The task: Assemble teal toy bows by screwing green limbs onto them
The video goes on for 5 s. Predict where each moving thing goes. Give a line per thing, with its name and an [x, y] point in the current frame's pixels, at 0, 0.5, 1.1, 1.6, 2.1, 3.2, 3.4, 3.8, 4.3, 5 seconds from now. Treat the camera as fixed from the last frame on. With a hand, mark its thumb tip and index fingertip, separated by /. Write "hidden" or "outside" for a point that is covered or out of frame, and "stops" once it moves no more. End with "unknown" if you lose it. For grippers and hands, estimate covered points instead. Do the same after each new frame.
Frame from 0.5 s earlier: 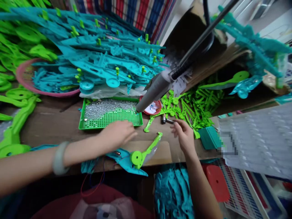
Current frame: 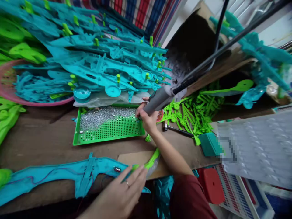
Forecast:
green bow limb with grey blade: [151, 162] [148, 164] [146, 164] [147, 163] [147, 162] [147, 157] [148, 158] [148, 158] [147, 159] [146, 160]
grey electric screwdriver: [157, 101] [155, 102] [204, 140] [193, 139] [190, 136] [197, 130] [195, 153] [190, 159] [190, 119] [152, 98]
left hand: [137, 190]/[143, 175] [133, 188]/[142, 175] [122, 193]/[138, 178] [122, 192]/[139, 180] [125, 193]/[137, 179] [128, 182]/[137, 170] [128, 183]/[137, 171] [130, 183]/[138, 172] [131, 182]/[139, 169] [132, 182]/[140, 169]
right hand: [139, 110]/[142, 103] [137, 108]/[142, 103] [181, 133]/[186, 127] [173, 136]/[175, 130] [171, 140]/[173, 131] [168, 129]/[173, 118] [175, 151]/[180, 137] [164, 158]/[168, 147] [151, 125]/[148, 112] [131, 106]/[136, 99]

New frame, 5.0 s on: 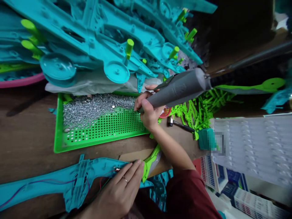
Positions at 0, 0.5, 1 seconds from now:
green bow limb with grey blade: [151, 161] [155, 169] [155, 169]
grey electric screwdriver: [174, 91] [221, 105] [189, 95]
left hand: [137, 188]/[145, 172] [125, 115]/[124, 113] [134, 120]/[132, 112]
right hand: [142, 99]/[148, 89] [162, 112]/[166, 87] [161, 100]/[165, 88]

